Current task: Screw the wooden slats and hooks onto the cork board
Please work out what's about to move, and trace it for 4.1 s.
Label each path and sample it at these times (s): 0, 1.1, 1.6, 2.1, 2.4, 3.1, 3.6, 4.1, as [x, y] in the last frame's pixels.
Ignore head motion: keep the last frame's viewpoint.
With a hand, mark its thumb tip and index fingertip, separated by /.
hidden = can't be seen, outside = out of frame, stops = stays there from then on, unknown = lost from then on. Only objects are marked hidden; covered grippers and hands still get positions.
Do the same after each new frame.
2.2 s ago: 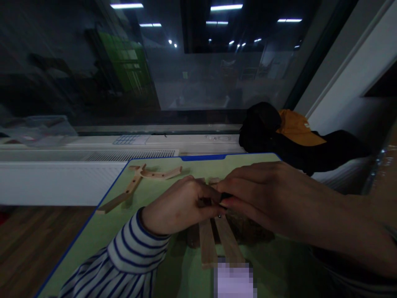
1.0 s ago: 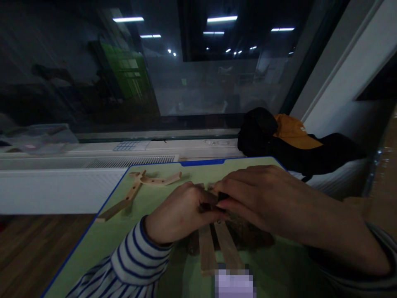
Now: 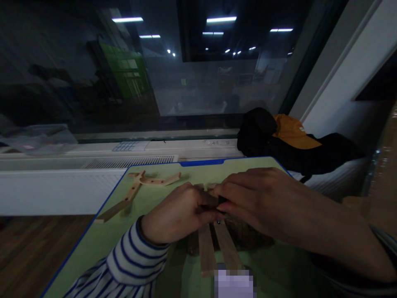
left hand: [222, 217]/[218, 218] [219, 212]/[218, 219] [221, 216]/[218, 218] [221, 214]/[221, 218] [221, 217]/[216, 218] [222, 214]/[227, 218] [221, 215]/[218, 220] [222, 213]/[223, 219]
right hand: [226, 207]/[230, 209] [223, 209]/[222, 207] [222, 212]/[214, 210] [222, 210]/[223, 208] [219, 212]/[222, 206] [222, 209]/[225, 208] [223, 210]/[210, 206] [221, 209]/[225, 205]

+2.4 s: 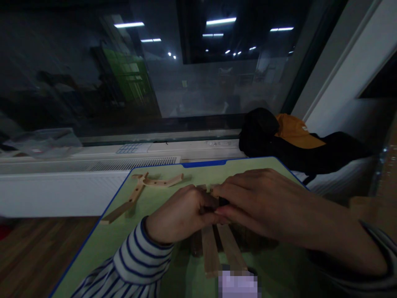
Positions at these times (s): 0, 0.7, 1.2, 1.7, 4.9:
metal screw: [222, 222] [222, 223] [222, 223] [222, 222] [213, 211]
left hand: [225, 218]/[219, 220] [225, 215]/[230, 219] [224, 216]/[222, 221] [226, 214]/[227, 220] unknown
right hand: [222, 213]/[225, 207] [225, 210]/[228, 208] [226, 211]/[213, 207] [224, 210]/[228, 206] [229, 209]/[215, 206]

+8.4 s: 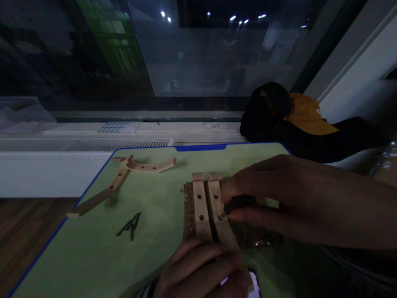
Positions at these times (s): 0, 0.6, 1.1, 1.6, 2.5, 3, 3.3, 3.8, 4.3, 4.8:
small black screwdriver: [238, 203] [230, 211] [233, 207] [233, 210] [235, 218] [237, 219] [236, 211] [240, 218] [238, 224] [242, 212]
metal screw: [221, 217] [220, 218] [222, 218] [222, 217] [227, 233] hidden hidden hidden hidden hidden
left hand: [242, 286]/[242, 284] [241, 284]/[243, 281] [240, 289]/[247, 279] [239, 282]/[243, 281] outside/[245, 276] [220, 219]/[222, 205] [239, 214]/[230, 202] [243, 219]/[235, 209] [236, 232]/[235, 222] [238, 221]/[230, 219]
right hand: [236, 216]/[222, 212] [240, 220]/[204, 208] [231, 217]/[212, 208] [236, 224]/[221, 219] [238, 221]/[202, 184] [240, 237]/[222, 216] [244, 228]/[223, 212] [252, 229]/[219, 215] [251, 240]/[230, 234] [251, 232]/[225, 220]

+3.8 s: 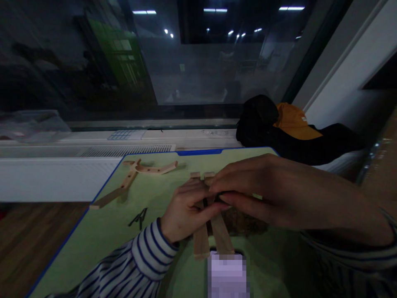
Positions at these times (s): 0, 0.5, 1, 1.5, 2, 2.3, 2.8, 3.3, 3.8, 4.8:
left hand: [227, 204]/[222, 199] [221, 214]/[222, 209] [224, 207]/[219, 207] [222, 206]/[219, 207] [222, 207]/[220, 206] [221, 207]/[220, 209] [222, 207]/[218, 207] [220, 208]/[221, 209] [223, 210]/[219, 206] [219, 207]/[216, 210]
right hand: [225, 203]/[206, 196] [223, 208]/[214, 210] [224, 203]/[210, 199] [227, 201]/[210, 197] [228, 197]/[220, 202] [224, 202]/[218, 201] [224, 203]/[207, 195] [225, 203]/[211, 200] [224, 204]/[218, 203] [221, 204]/[213, 201]

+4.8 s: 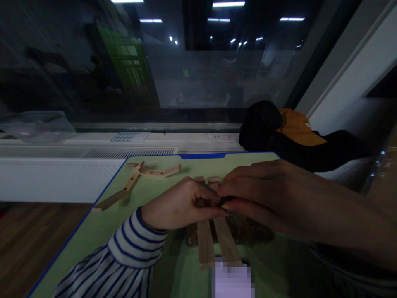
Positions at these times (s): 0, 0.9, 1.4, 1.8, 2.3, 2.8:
left hand: [225, 213]/[221, 216] [225, 214]/[224, 216] [225, 215]/[222, 215] [226, 215]/[223, 214] [222, 214]/[222, 218] [216, 253]/[217, 232]

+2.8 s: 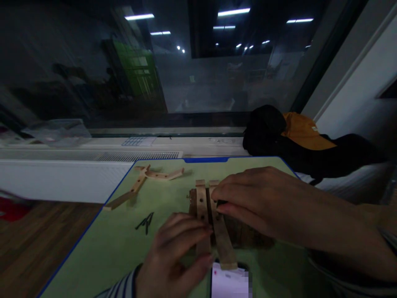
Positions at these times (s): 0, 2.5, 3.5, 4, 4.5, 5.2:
left hand: [211, 254]/[214, 234] [217, 284]/[220, 251] [225, 270]/[223, 257] [226, 275]/[225, 254] stops

